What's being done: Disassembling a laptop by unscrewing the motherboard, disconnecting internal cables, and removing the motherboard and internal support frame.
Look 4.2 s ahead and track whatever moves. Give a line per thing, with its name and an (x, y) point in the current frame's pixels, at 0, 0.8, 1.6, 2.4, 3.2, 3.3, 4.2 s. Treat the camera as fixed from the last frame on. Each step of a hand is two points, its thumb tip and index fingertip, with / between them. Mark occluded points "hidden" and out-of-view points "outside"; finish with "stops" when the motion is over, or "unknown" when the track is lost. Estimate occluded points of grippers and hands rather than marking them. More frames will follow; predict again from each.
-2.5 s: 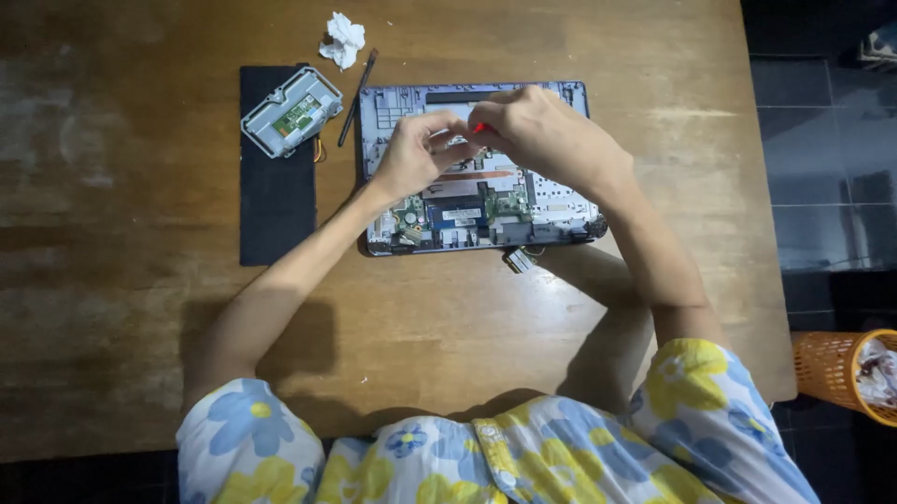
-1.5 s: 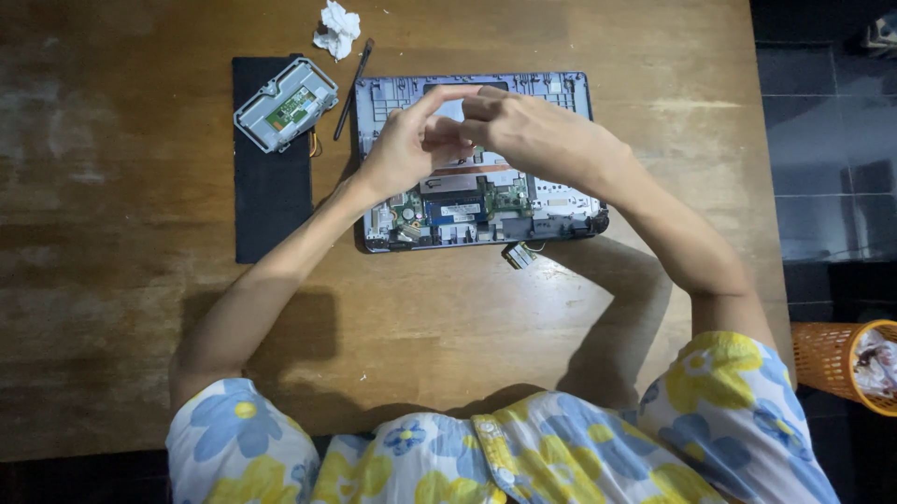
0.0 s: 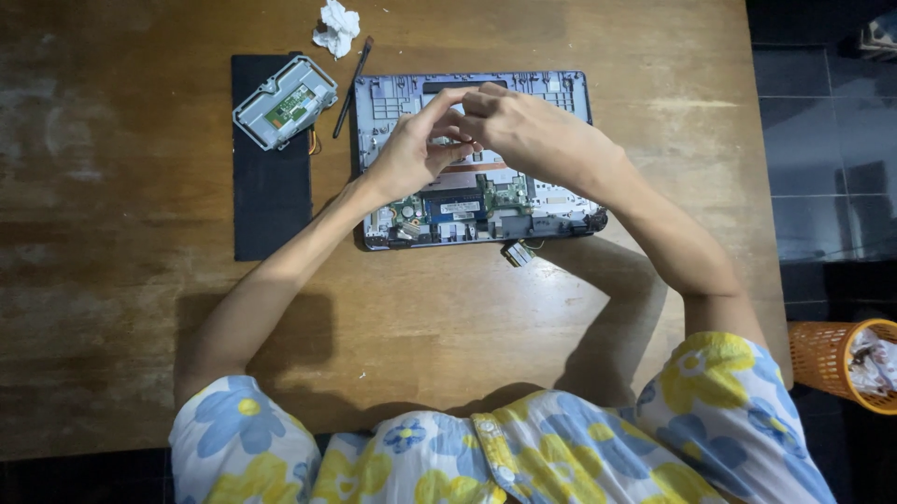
small red-handled screwdriver: (467, 139) (466, 140) hidden (468, 132) (476, 131) (486, 122) (479, 129)
left hand: (471, 152)/(477, 94) (476, 150)/(473, 94) (468, 151)/(469, 89) (478, 145)/(481, 147) (478, 135)/(491, 129) (481, 139)/(490, 126) (473, 137)/(481, 129)
right hand: (494, 136)/(455, 122) (492, 136)/(453, 122) (472, 147)/(445, 136) (471, 121)/(474, 129) (475, 126)/(483, 131) (473, 129)/(476, 122) (478, 123)/(482, 122)

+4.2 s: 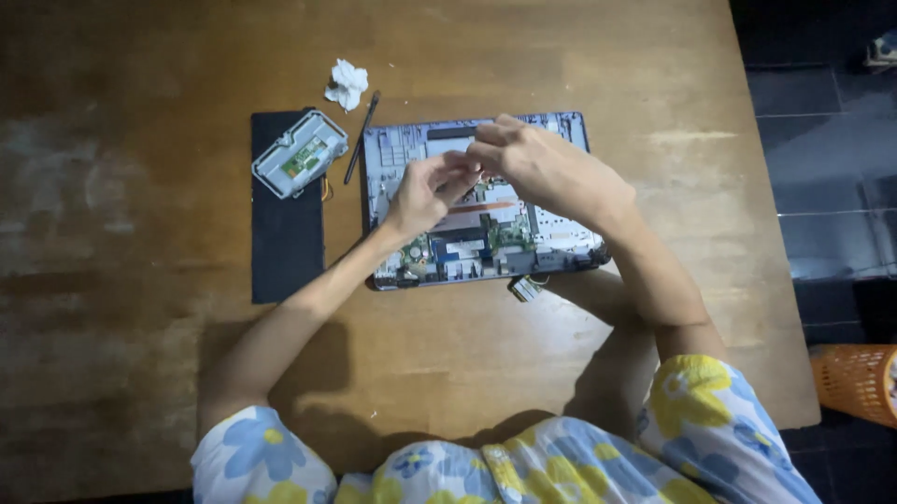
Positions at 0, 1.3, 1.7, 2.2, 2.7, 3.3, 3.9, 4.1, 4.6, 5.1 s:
small red-handled screwdriver: (479, 171) (481, 165) (476, 169) (481, 145) (486, 137) (432, 178) (414, 190) (413, 191) (410, 200) (411, 202)
left hand: (474, 177)/(482, 170) (488, 190)/(488, 172) (486, 193)/(486, 182) (448, 168)/(460, 145) (440, 160)/(437, 138) (428, 193)/(435, 171) (410, 201)/(414, 189) stops
right hand: (477, 168)/(481, 166) (477, 172)/(480, 167) (471, 177)/(472, 166) (491, 134)/(493, 139) (498, 122)/(494, 121) (433, 168)/(439, 167) (408, 181)/(416, 179) (407, 181)/(419, 180) (412, 200)/(415, 194) (406, 195)/(414, 193)

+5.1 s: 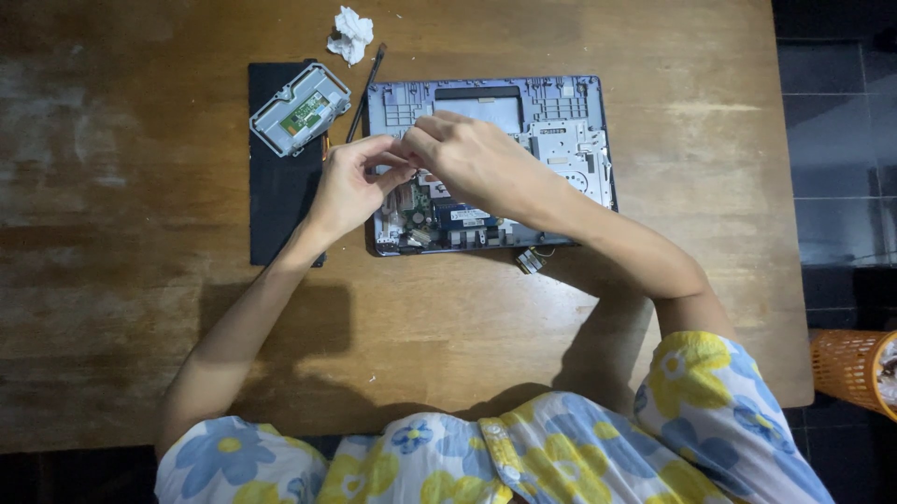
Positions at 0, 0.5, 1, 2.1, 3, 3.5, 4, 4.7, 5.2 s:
left hand: (411, 167)/(419, 158) (412, 167)/(418, 158) (413, 163)/(414, 168) (414, 160)/(411, 152) (416, 158)/(412, 148) (413, 161)/(416, 156) (416, 161)/(414, 154) (417, 168)/(410, 160) (431, 168)/(417, 160)
right hand: (413, 157)/(422, 156) (412, 154)/(421, 154) (412, 172)/(403, 161) (399, 163)/(394, 154) (399, 167)/(406, 153) (396, 171)/(399, 152) (400, 163)/(409, 142) (399, 173)/(405, 151) (409, 167)/(406, 149)

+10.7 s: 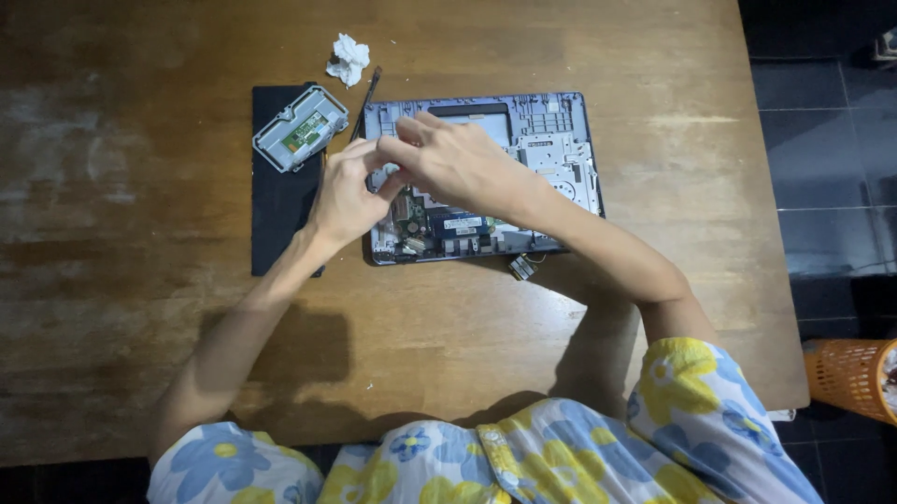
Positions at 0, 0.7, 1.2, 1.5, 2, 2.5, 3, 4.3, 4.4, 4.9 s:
small red-handled screwdriver: hidden (411, 151) (425, 137) (430, 134) (434, 154) (442, 175) stops
left hand: (405, 173)/(408, 172) (411, 160)/(382, 133) (406, 172)/(403, 157) (399, 167)/(400, 159) (419, 170)/(422, 152) (438, 193)/(443, 176) (433, 190)/(440, 175) (455, 180)/(446, 164) (450, 182)/(450, 179) (450, 186)/(441, 184)
right hand: (395, 176)/(391, 157) (415, 145)/(416, 143) (432, 130)/(434, 122) (439, 122)/(444, 122) (441, 146)/(447, 137) (446, 168)/(442, 160) (443, 168)/(439, 159) (423, 176)/(422, 173) (426, 173)/(427, 170) (430, 178)/(435, 173)

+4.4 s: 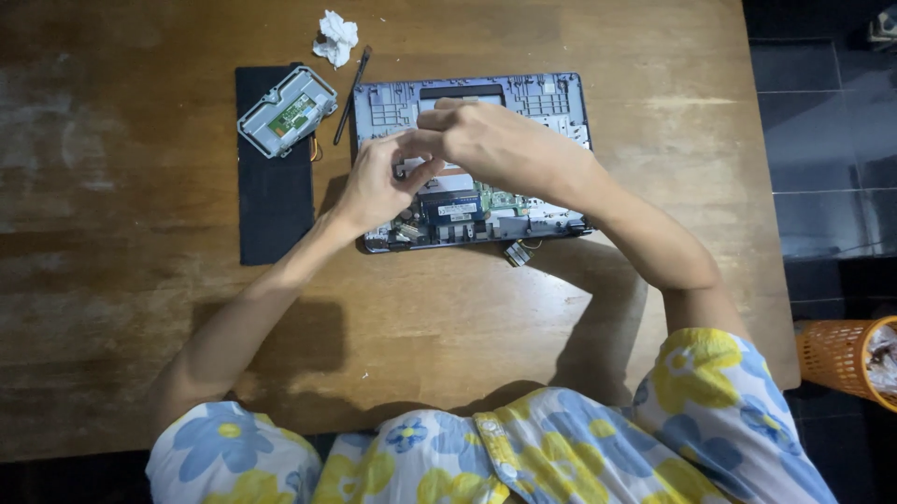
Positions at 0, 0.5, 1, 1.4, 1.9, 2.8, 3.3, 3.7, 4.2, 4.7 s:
left hand: (445, 165)/(445, 162) (445, 169)/(436, 168) (441, 164)/(430, 158) (445, 165)/(429, 156) (444, 169)/(431, 160) (436, 166)/(430, 167) (440, 168)/(426, 163) (438, 166)/(426, 157) (440, 165)/(438, 156) (435, 166)/(441, 159)
right hand: (420, 155)/(422, 153) (424, 161)/(430, 155) (411, 171)/(431, 154) (413, 165)/(426, 145) (418, 155)/(430, 152) (419, 159)/(421, 156) (417, 167)/(421, 151) (414, 167)/(415, 150) (424, 156)/(426, 154) (429, 151)/(428, 156)

